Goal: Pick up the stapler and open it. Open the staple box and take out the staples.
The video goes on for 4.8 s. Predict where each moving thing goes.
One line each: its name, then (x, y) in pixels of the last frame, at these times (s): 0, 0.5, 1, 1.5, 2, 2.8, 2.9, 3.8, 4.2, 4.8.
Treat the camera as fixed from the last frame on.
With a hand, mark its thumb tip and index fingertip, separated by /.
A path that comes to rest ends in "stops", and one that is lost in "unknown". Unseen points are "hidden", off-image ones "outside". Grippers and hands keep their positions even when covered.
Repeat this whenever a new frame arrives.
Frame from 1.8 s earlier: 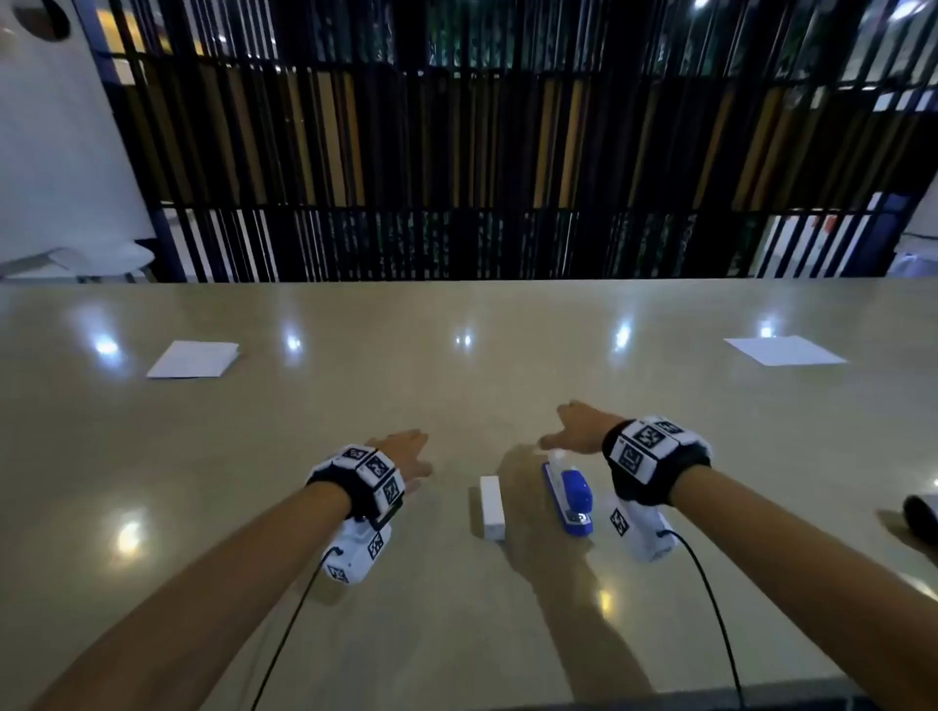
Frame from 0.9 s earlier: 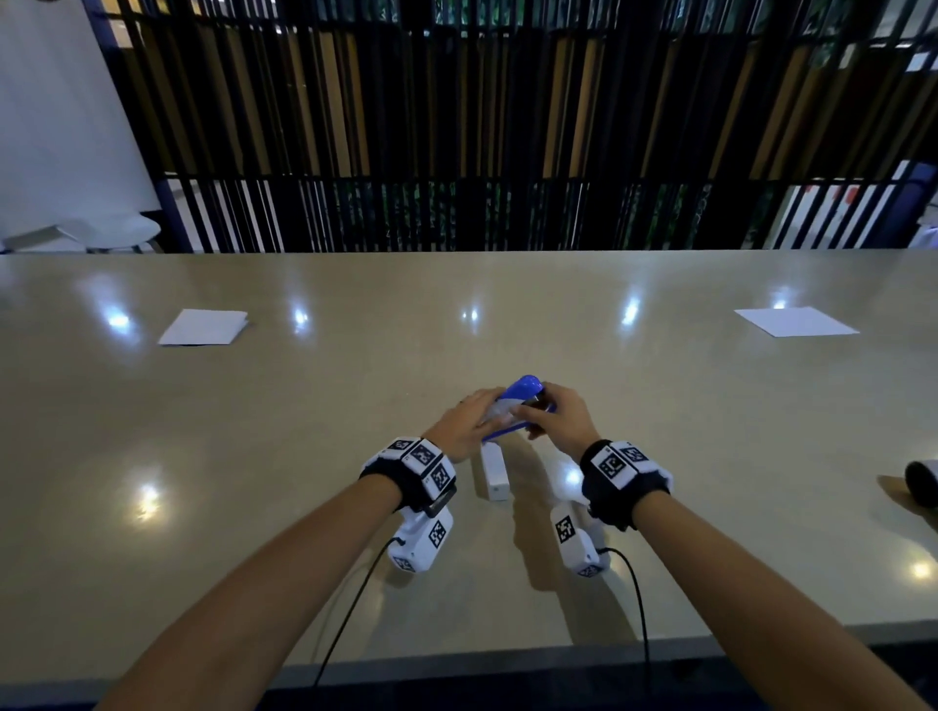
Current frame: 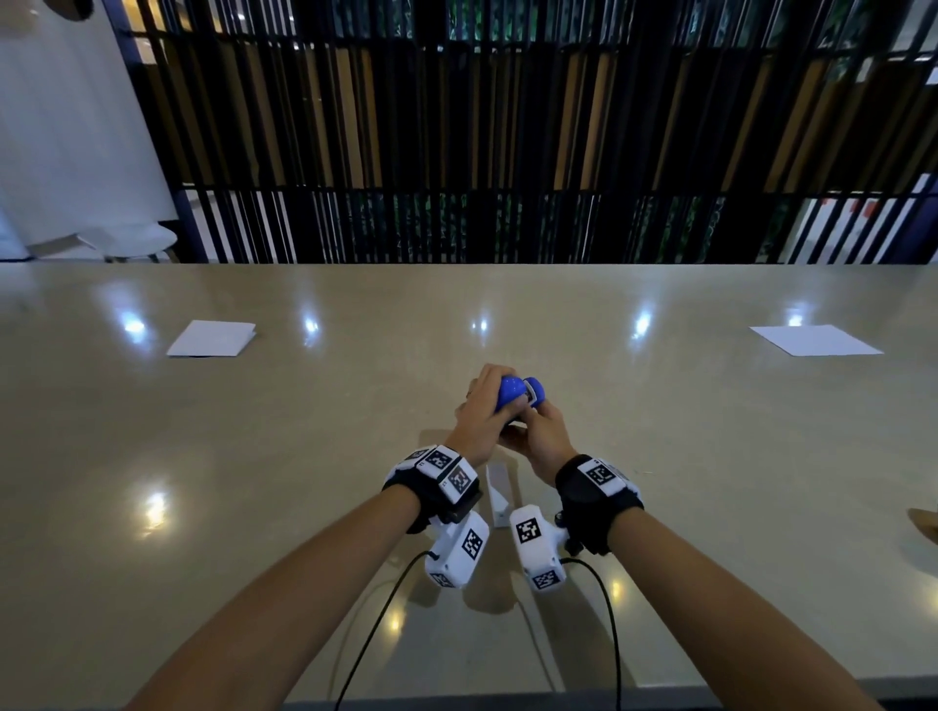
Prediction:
blue and white stapler: (517, 399) (498, 422) (482, 423) (450, 448) (454, 449) (447, 470) (448, 469) (462, 466) (462, 466) hidden
small white staple box: (498, 494) (498, 494) (498, 494) (498, 494) (498, 494) (498, 494) (498, 494) (509, 448) (510, 450) (502, 447)
left hand: (524, 399)/(521, 386) (467, 375)/(466, 374) (433, 434)/(435, 440) (451, 454)/(431, 457) (454, 459)/(439, 461) (447, 464)/(424, 470) (447, 464)/(426, 471) (502, 458)/(485, 450) (501, 447)/(504, 439) (513, 450)/(514, 435)
right hand: (508, 402)/(495, 399) (538, 411)/(528, 413) (530, 393)/(533, 389) (465, 420)/(469, 410) (455, 411)/(463, 397) (481, 431)/(472, 424) (481, 434)/(471, 425) (509, 469)/(515, 448) (523, 466)/(524, 430) (519, 451)/(523, 431)

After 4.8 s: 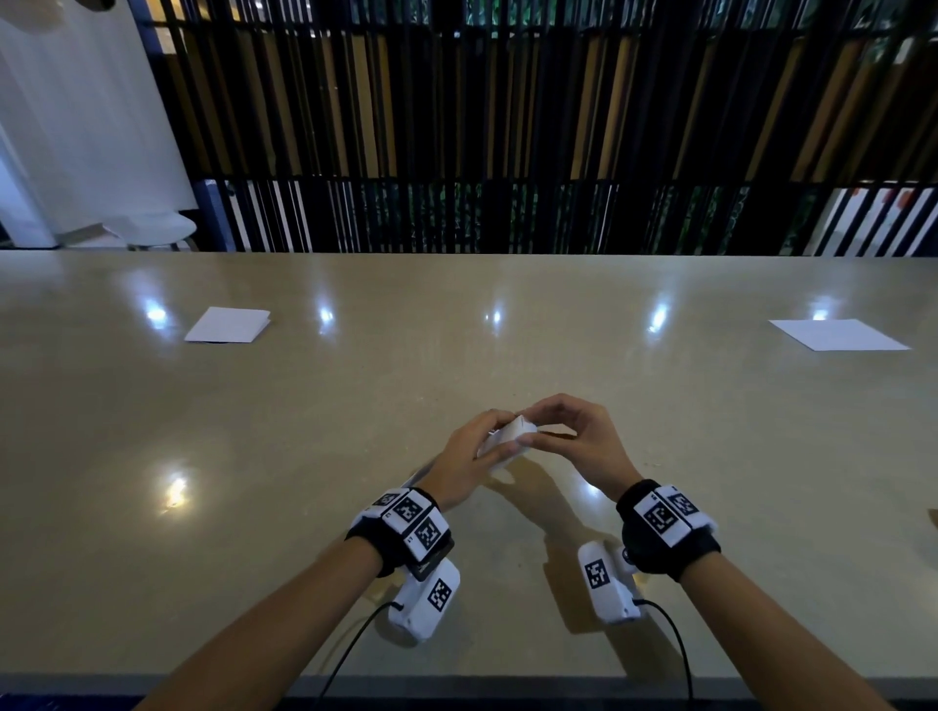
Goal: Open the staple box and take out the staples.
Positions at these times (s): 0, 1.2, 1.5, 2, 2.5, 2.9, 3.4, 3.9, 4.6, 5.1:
small white staple box: (509, 435) (497, 432) (500, 426) (504, 435) (503, 427) (503, 431) (495, 431) (494, 433) (482, 431) (490, 424)
left hand: (519, 438)/(521, 424) (513, 435)/(513, 429) (514, 428)/(515, 422) (522, 441)/(519, 425) (516, 432)/(507, 416) (511, 436)/(506, 407) (504, 434)/(498, 411) (502, 439)/(499, 411) (504, 443)/(500, 419) (506, 444)/(504, 418)
right hand: (525, 439)/(529, 420) (512, 439)/(522, 430) (515, 429)/(519, 408) (512, 435)/(516, 425) (536, 420)/(531, 412) (536, 439)/(527, 432) (528, 412)/(517, 426) (501, 441)/(505, 411) (523, 428)/(514, 429) (520, 441)/(509, 427)

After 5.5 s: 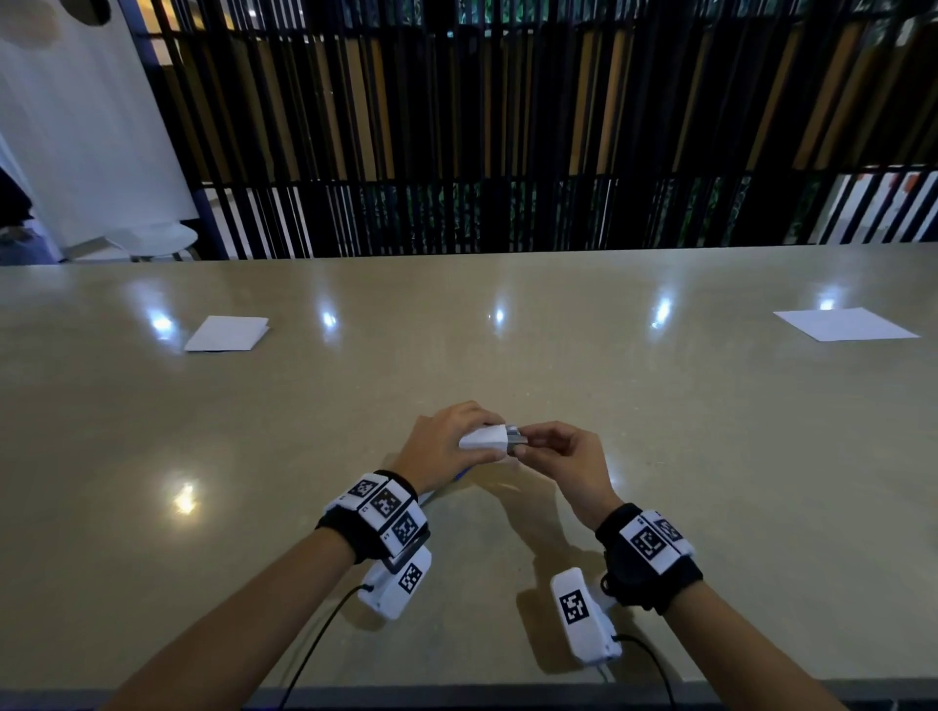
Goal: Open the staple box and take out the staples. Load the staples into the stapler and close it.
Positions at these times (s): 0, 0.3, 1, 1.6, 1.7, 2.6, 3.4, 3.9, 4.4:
small white staple box: (485, 440) (482, 448) (495, 484) stops
strip of metal staples: (516, 437) (517, 442) (513, 428) (504, 440) (504, 440) (504, 436) (514, 431) (520, 425) (540, 415)
left hand: (506, 449)/(504, 425) (502, 457)/(500, 430) (510, 473)/(504, 441) (499, 447)/(507, 439) (501, 448)/(505, 440) (498, 445)/(500, 443) (507, 492)/(501, 449) (501, 499)/(500, 452) (499, 495)/(498, 446)
right hand: (517, 453)/(520, 437) (524, 448)/(523, 437) (526, 422)/(525, 416) (512, 433)/(516, 431) (513, 432)/(517, 431) (537, 404)/(520, 411) (497, 455)/(502, 449) (491, 467)/(500, 461) (503, 446)/(507, 443)

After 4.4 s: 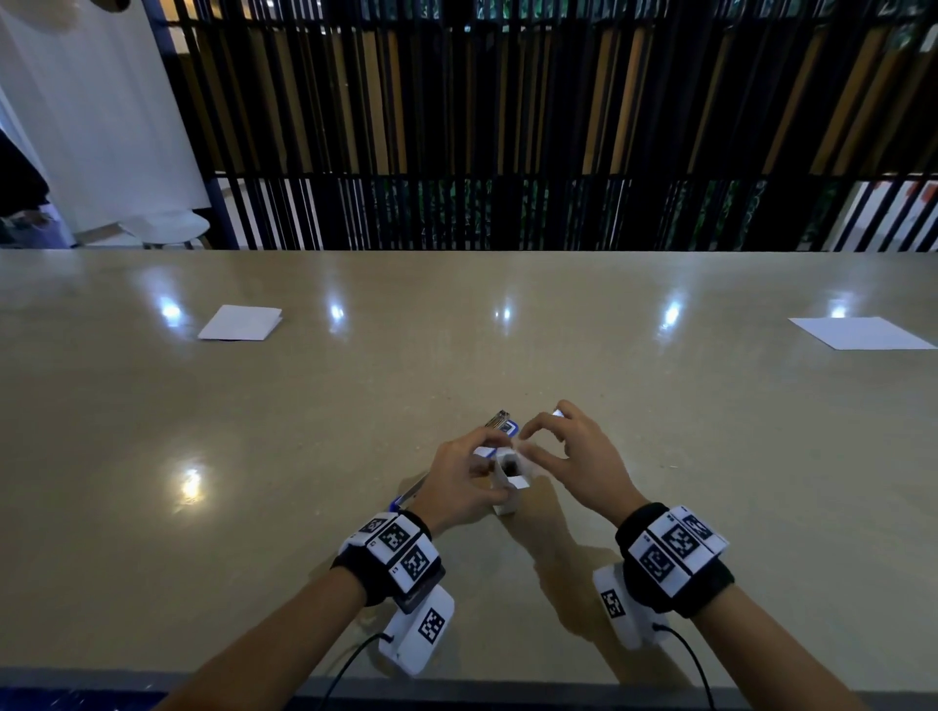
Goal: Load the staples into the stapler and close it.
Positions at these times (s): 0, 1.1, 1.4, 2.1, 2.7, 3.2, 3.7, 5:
strip of metal staples: (557, 415) (558, 424) (559, 426) (548, 426) (554, 439) (539, 410) (501, 434) (496, 437)
left hand: (514, 493)/(513, 444) (525, 483)/(512, 448) (529, 484)/(515, 443) (524, 478)/(513, 452) (526, 469)/(511, 471) (452, 492)/(438, 453) (425, 475)/(421, 458) (426, 475)/(421, 452)
right hand: (519, 444)/(523, 442) (516, 448)/(516, 444) (520, 443)/(519, 444) (517, 453)/(518, 454) (549, 444)/(558, 441) (537, 417)/(539, 413) (510, 438)/(502, 428) (500, 440)/(498, 425)

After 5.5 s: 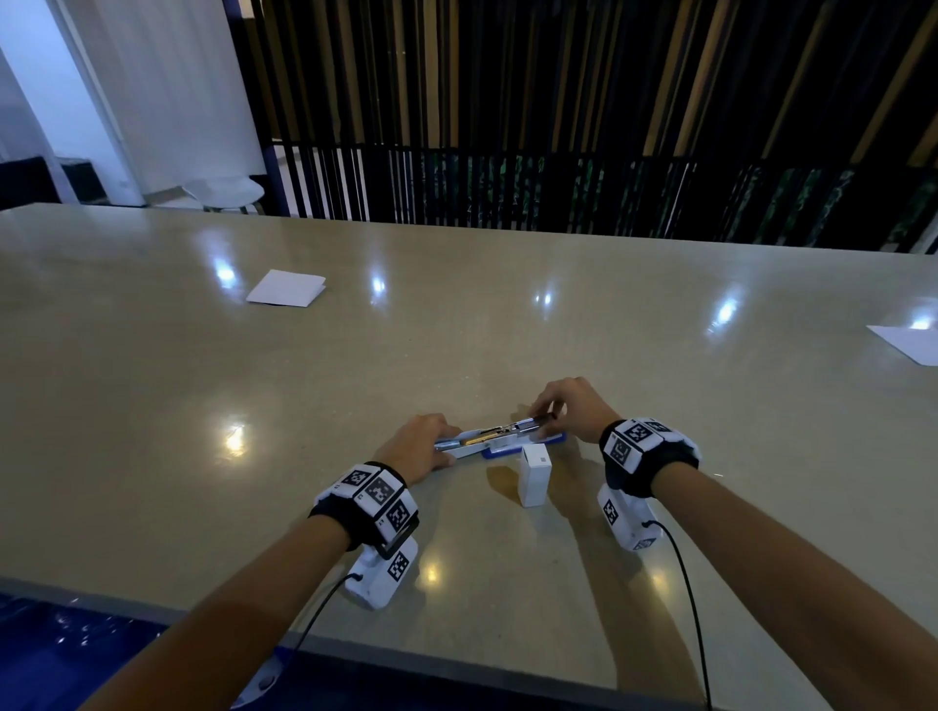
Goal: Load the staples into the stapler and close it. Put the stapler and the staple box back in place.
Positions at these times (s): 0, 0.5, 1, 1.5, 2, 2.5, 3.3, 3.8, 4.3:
blue and white stapler: (490, 441) (486, 442) (487, 435) (517, 399) (536, 388) (589, 405) (609, 452) (624, 460) (637, 468)
small white staple box: (535, 475) (535, 475) (535, 475) (535, 475) (535, 475) (536, 470) (532, 454) stops
left hand: (455, 454)/(455, 435) (426, 463)/(421, 448) (431, 420)/(428, 400) (512, 405)/(501, 377) (525, 401)/(513, 374) (557, 492)/(551, 438) (551, 455)/(540, 427) (547, 450)/(534, 430) (542, 447)/(529, 434)
right hand: (538, 434)/(532, 419) (551, 431)/(550, 421) (544, 451)/(548, 425) (539, 411)/(539, 383) (518, 409)/(533, 377) (573, 384)/(612, 365) (605, 462)/(627, 432) (601, 466)/(635, 453) (619, 453)/(651, 426)

